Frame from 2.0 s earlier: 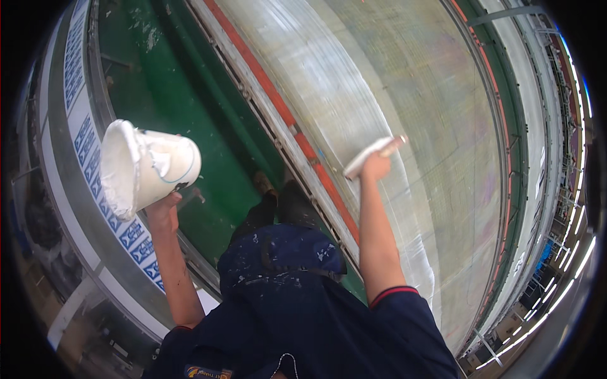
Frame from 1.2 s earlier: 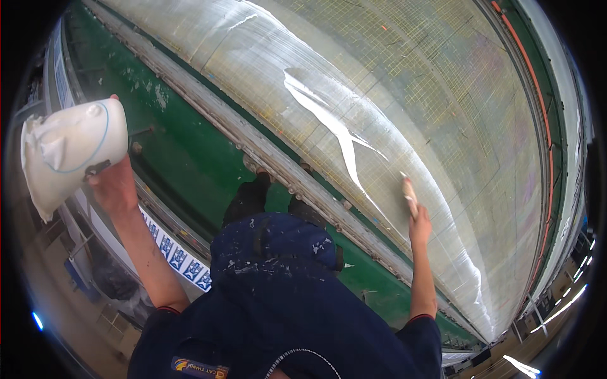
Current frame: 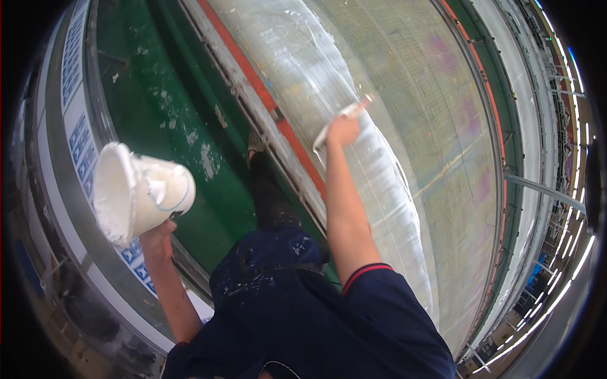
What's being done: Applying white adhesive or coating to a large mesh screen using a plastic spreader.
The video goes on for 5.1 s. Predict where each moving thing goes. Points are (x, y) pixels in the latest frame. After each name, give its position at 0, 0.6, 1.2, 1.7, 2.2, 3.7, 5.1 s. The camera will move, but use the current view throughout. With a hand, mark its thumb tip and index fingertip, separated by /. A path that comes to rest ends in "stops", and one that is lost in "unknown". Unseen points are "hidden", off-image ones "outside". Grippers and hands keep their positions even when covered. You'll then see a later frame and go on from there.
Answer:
white plastic bucket: (142, 192) outside outside outside hidden hidden hidden
wood-handled squeegee with orange blade: (342, 121) (331, 104) (337, 132) outside outside outside hidden
left hand: (175, 226)/(150, 189) outside outside outside unknown
right hand: (344, 116)/(345, 123) (331, 114)/(332, 102) (343, 125)/(343, 136) outside outside outside unknown

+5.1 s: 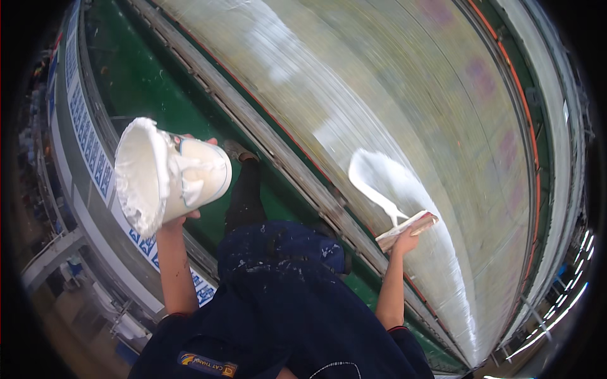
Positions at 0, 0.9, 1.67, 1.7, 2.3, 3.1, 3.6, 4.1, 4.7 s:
white plastic bucket: (172, 175) (75, 39) (89, 3) (89, 4) hidden hidden hidden hidden hidden
wood-handled squeegee with orange blade: (407, 231) outside (243, 37) (239, 32) outside outside outside outside hidden
left hand: (180, 194)/(171, 153) (76, 42)/(83, 39) (89, 1)/(96, 2) (88, 1)/(95, 2) unknown
right hand: (412, 226)/(411, 231) outside (246, 27)/(251, 38) (241, 23)/(246, 33) outside outside outside outside unknown

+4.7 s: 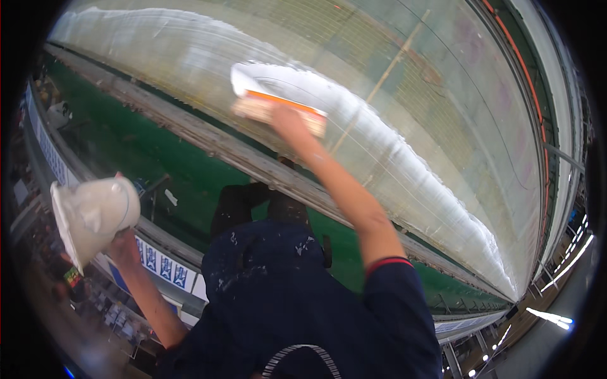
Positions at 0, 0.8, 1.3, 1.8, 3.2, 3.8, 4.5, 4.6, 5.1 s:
white plastic bucket: (94, 215) (57, 139) (34, 119) hidden hidden hidden hidden hidden hidden
wood-handled squeegee with orange blade: (280, 113) (211, 62) (98, 36) (131, 40) (72, 25) hidden hidden hidden hidden
left hand: (120, 235)/(100, 199) (58, 149)/(64, 133) (36, 118)/(40, 114) unknown
right hand: (281, 119)/(280, 113) (208, 57)/(216, 63) (95, 37)/(97, 36) (128, 42)/(134, 38) (69, 28)/(71, 25) unknown

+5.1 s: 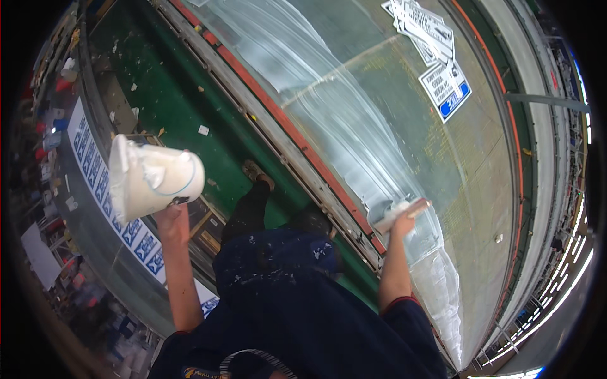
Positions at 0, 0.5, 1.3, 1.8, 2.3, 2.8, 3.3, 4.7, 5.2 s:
white plastic bucket: (155, 178) (79, 84) outside hidden hidden hidden hidden hidden outside
wood-handled squeegee with orange blade: (401, 215) (303, 61) (280, 57) outside outside outside outside outside outside
left hand: (176, 208)/(155, 167) (81, 94)/(85, 89) outside unknown
right hand: (406, 210)/(406, 217) (301, 58)/(304, 64) (282, 50)/(290, 57) outside outside outside outside outside outside

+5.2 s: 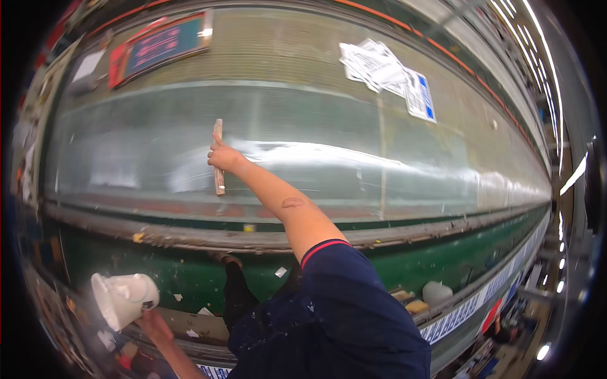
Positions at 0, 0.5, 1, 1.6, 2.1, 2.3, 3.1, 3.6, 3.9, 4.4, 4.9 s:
white plastic bucket: (124, 297) (280, 278) (415, 296) (497, 267) (511, 255) (514, 249) (530, 229) (534, 228) (537, 221) (543, 219) (543, 218)
wood-handled squeegee with orange blade: (219, 156) (437, 181) (404, 177) (479, 177) (496, 183) (492, 186) (522, 191) (517, 195) (523, 193) (529, 194) (529, 193)
left hand: (147, 308)/(127, 297) (305, 292)/(282, 273) (428, 296)/(408, 298) (498, 268)/(490, 266) (512, 253)/(507, 258) (516, 248)/(511, 251) (530, 230)/(527, 229) (535, 227)/(532, 229) (538, 220)/(535, 222) (543, 218)/(541, 219) (543, 218)/(541, 219)
right hand: (218, 163)/(214, 164) (438, 183)/(437, 178) (402, 182)/(400, 180) (479, 181)/(477, 179) (494, 185)/(495, 182) (492, 187)/(491, 187) (521, 192)/(521, 190) (518, 197)/(517, 197) (523, 194)/(523, 194) (529, 195)/(529, 193) (529, 196)/(529, 196)

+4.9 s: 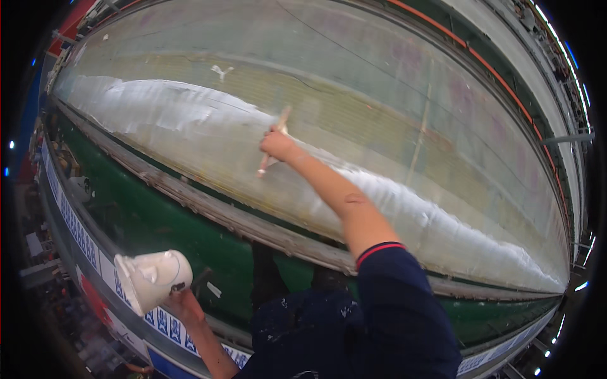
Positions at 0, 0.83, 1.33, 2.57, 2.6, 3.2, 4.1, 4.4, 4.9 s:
white plastic bucket: (153, 279) (434, 344) (494, 333) (537, 310) (537, 309) (541, 310) (547, 304) (550, 301) (554, 297)
wood-handled squeegee with orange blade: (274, 140) (432, 221) (505, 241) (539, 268) (540, 268) (537, 269) (546, 273) (546, 272) (553, 275)
left hand: (175, 292)/(152, 275) (446, 347)/(424, 345) (497, 334)/(488, 335) (538, 310)/(534, 308) (538, 309)/(535, 307) (541, 311)/(539, 310) (548, 304)/(546, 305) (550, 302)/(549, 302) (554, 298)/(553, 296)
right hand: (272, 151)/(271, 152) (427, 226)/(426, 225) (502, 247)/(501, 246) (538, 269)/(538, 267) (540, 269)/(540, 268) (535, 273)/(535, 272) (545, 274)/(545, 273) (545, 275)/(545, 275) (552, 274)/(553, 273)

